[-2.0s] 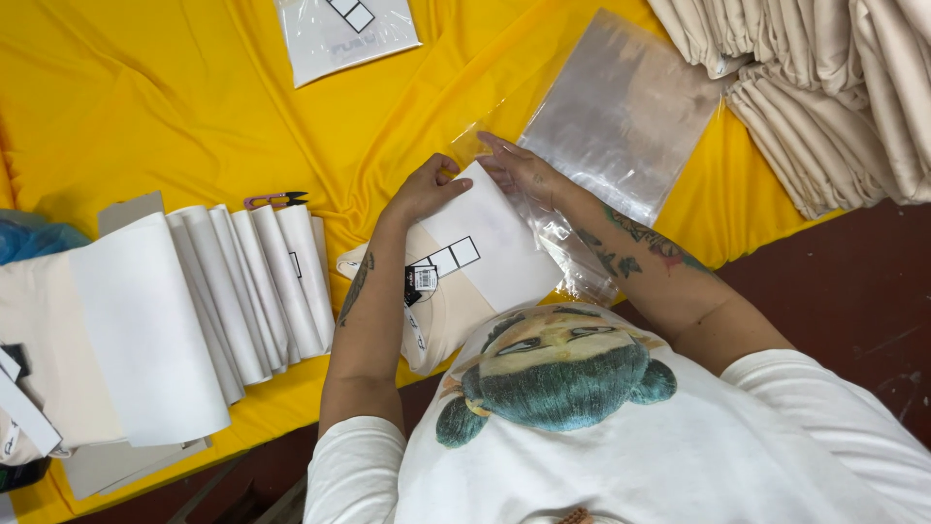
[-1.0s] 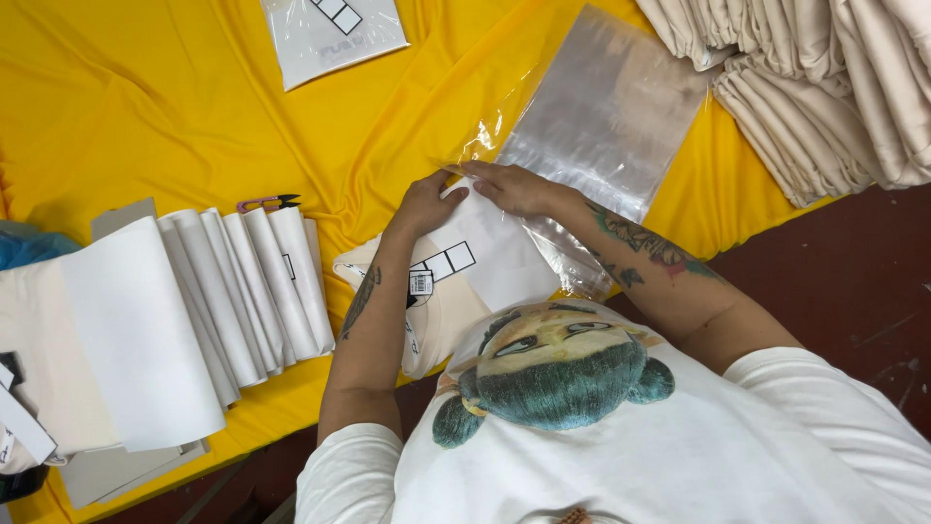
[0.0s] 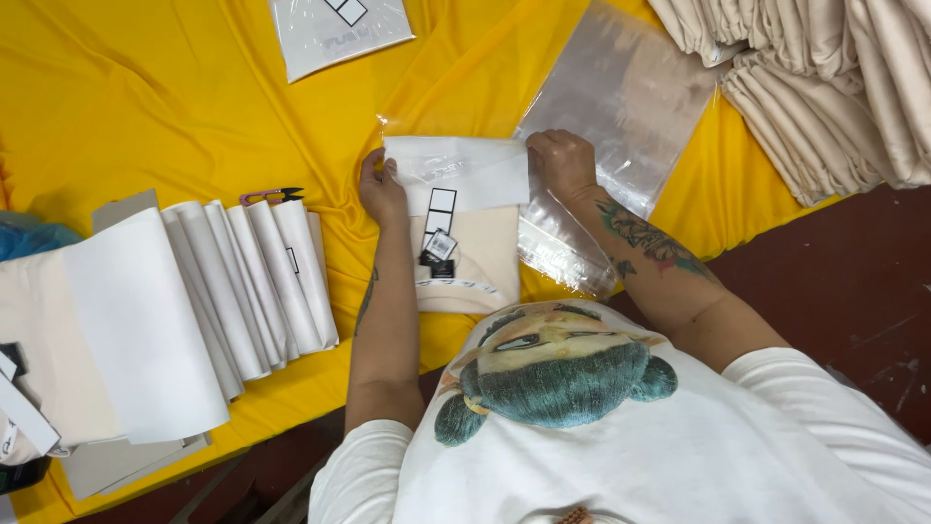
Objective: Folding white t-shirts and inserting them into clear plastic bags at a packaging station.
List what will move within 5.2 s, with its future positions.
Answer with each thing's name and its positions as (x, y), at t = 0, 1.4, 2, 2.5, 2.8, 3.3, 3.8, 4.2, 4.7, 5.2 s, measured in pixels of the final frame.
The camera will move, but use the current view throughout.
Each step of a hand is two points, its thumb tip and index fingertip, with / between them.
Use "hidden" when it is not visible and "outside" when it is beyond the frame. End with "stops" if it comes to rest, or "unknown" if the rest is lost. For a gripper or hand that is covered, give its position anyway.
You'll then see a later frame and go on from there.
clear plastic bag: (458, 131) (452, 152) (452, 159) (451, 148) (449, 146) (450, 143) (445, 152) (450, 152) (454, 154) (451, 190)
left hand: (385, 155)/(382, 147) (444, 218)/(444, 212) (417, 241)/(400, 236) (447, 202)/(439, 194) (432, 237)/(427, 236) (453, 231)/(456, 229) (407, 214)/(402, 187) (429, 228)/(420, 205) (403, 208)/(408, 209) (423, 293)/(426, 295)
right hand: (533, 143)/(528, 146) (504, 186)/(499, 185) (475, 190)/(469, 187) (442, 175)/(449, 183) (447, 174)/(449, 173) (447, 172)/(447, 172) (484, 181)/(461, 181) (487, 195)/(483, 194) (498, 192)/(497, 188) (524, 258)/(533, 260)

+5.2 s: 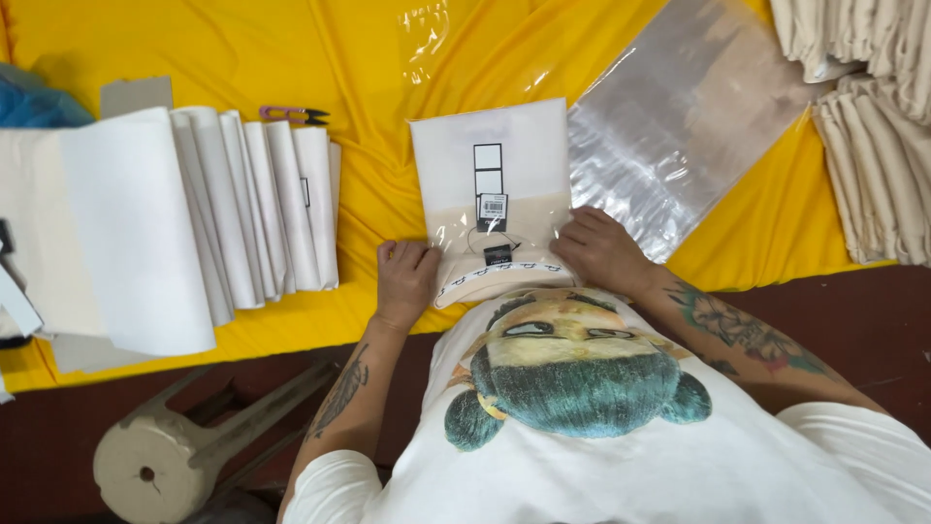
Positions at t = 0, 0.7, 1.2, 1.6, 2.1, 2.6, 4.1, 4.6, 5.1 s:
folded cream t-shirt with white paper and tags: (495, 201) (497, 137) (525, 103) (551, 88) (520, 36) (515, 81) (541, 97) (544, 95) (533, 67)
clear plastic bag: (489, 153) (500, 123) (524, 104) (542, 99) (500, 79) (514, 108) (534, 121) (536, 115) (523, 101)
left hand: (434, 256)/(436, 258) (443, 222)/(443, 217) (484, 177)/(491, 176) (509, 142)/(510, 134) (449, 53)/(485, 48) (532, 195)/(534, 166) (446, 195)/(436, 168) (436, 170)/(433, 151) (468, 219)/(470, 215)
right hand: (549, 245)/(557, 249) (504, 205)/(504, 195) (484, 227)/(473, 224) (477, 250)/(469, 244) (471, 264)/(475, 261) (529, 222)/(540, 178) (502, 243)/(496, 204) (502, 206)/(508, 166) (511, 198)/(495, 160)

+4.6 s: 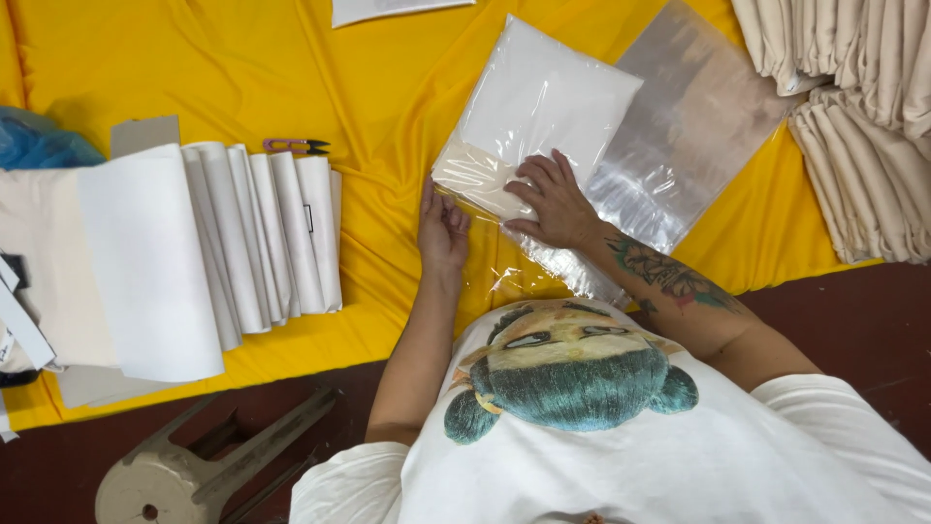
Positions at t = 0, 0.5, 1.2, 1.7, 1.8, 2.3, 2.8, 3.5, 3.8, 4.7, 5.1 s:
folded cream t-shirt with white paper and tags: (535, 119) (524, 94) (519, 118) stops
clear plastic bag: (529, 138) (516, 125) (520, 136) (514, 146) (514, 145) (512, 153) (531, 136) (537, 124) (533, 124) (508, 146) (510, 138)
left hand: (436, 194)/(432, 176) (469, 239)/(470, 235) (478, 243)/(478, 243) (477, 255)/(478, 263) (476, 275)/(475, 283) (379, 412)/(394, 385) (451, 319)/(451, 324) (586, 115)/(602, 83) (554, 81)/(570, 58) (511, 277)/(504, 239) (472, 218)/(485, 221)
right hand: (501, 225)/(505, 187) (509, 217)/(493, 182) (513, 226)/(495, 188) (511, 227)/(491, 188) (513, 226)/(492, 187) (553, 209)/(531, 192) (576, 238)/(580, 228) (580, 223)/(572, 192) (581, 220)/(571, 188) (596, 190)/(572, 187) (588, 167)/(583, 182)

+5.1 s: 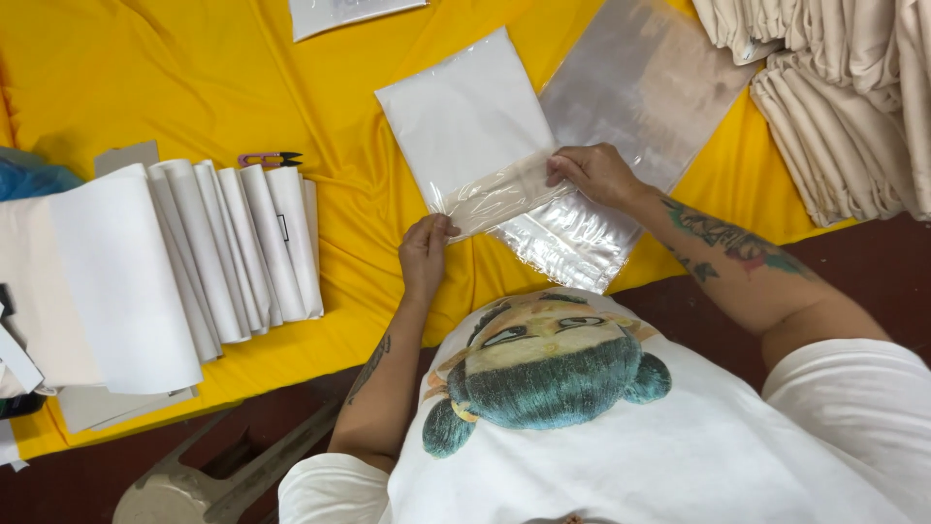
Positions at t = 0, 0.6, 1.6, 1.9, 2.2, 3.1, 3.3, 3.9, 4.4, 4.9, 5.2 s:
folded cream t-shirt with white paper and tags: (470, 134) (466, 137) (467, 129) (473, 132) (475, 133) (419, 117) (415, 129) (410, 135) outside outside outside
clear plastic bag: (470, 137) (466, 140) (468, 133) (474, 134) (476, 135) (421, 120) (417, 131) (412, 139) outside outside outside
folded cream t-shirt with white paper and tags: (73, 288) (73, 288) (73, 288) (73, 288) (73, 288) (73, 288) (73, 288) (73, 288) (73, 288) (73, 288) (111, 277)
left hand: (441, 219)/(455, 221) (422, 206)/(434, 207) (418, 183)/(421, 182) (413, 182)/(411, 182) (415, 195)/(420, 171) (307, 86)/(316, 96) (348, 125)/(319, 110) (379, 150)/(358, 138) outside (303, 165)/(291, 128) outside
right hand: (549, 159)/(547, 174) (543, 137)/(547, 151) (542, 130)/(552, 142) (553, 127)/(566, 139) (555, 118)/(569, 140) (497, 108)/(497, 107) (476, 146)/(481, 107) (454, 143)/(454, 101) (554, 173)/(563, 136) (450, 227)/(437, 194) (217, 291)/(218, 279)

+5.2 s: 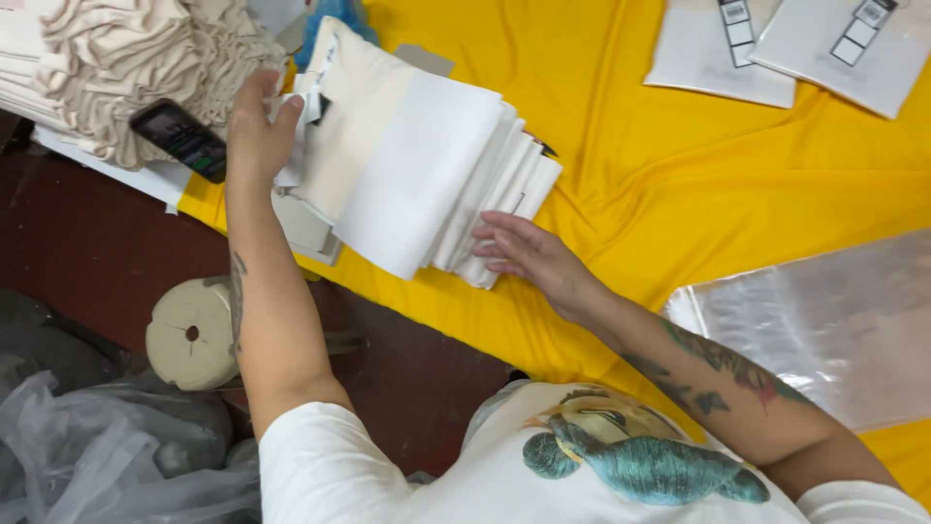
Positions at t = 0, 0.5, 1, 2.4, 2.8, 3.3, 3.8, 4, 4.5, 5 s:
folded cream t-shirt with white paper and tags: (386, 150) (381, 145) (535, 200) (649, 289) (649, 289) (649, 289) (649, 289) (649, 289) (642, 297) (656, 307)
clear plastic bag: hidden hidden hidden (799, 340) (807, 339) (835, 348) (860, 345) (868, 310) (782, 262) (788, 235)
left hand: (293, 97)/(275, 73) (267, 89)/(275, 89) (382, 223)/(396, 208) (748, 311)/(752, 310) (805, 347)/(794, 344) (842, 361)/(827, 336) (802, 317)/(803, 328) (806, 330)/(808, 330) (689, 236)/(669, 207) (676, 247)/(693, 208)
right hand: (499, 235)/(481, 219) (430, 185)/(431, 175) (609, 248)/(604, 222) (862, 357)/(853, 354) (830, 358)/(818, 355) (863, 353)/(853, 355) (918, 381)/(899, 373) (794, 330)/(918, 332) (764, 287)/(776, 275) (740, 273)/(731, 238)

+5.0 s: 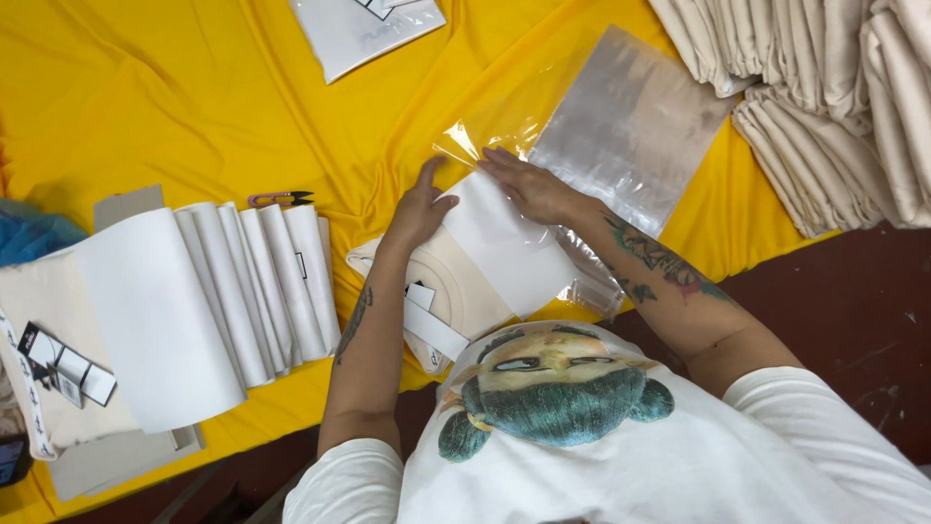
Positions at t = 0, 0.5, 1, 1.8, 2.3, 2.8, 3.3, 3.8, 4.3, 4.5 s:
folded cream t-shirt with white paper and tags: (460, 269) (475, 240) (490, 239) (507, 245) (507, 245) (507, 245) (510, 239) (505, 244) stops
clear plastic bag: (509, 131) (528, 110) (553, 112) (535, 76) (514, 95) (509, 109) (534, 127) (523, 137) (526, 158) (529, 156)
left hand: (454, 198)/(441, 158) (437, 182)/(413, 137) (424, 200)/(425, 176) (512, 130)/(515, 133) (475, 122)/(474, 120) (441, 176)/(445, 172) (441, 167)/(436, 149) (437, 156)/(436, 161) (427, 191)/(428, 172) (550, 227)/(559, 182)
right hand: (506, 185)/(478, 163) (514, 169)/(477, 158) (555, 172)/(541, 164) (554, 123)/(536, 117) (510, 147)/(496, 136) (504, 170)/(471, 154) (579, 173)/(569, 170) (581, 184)/(569, 170) (585, 214)/(584, 213) (581, 208)/(585, 206)

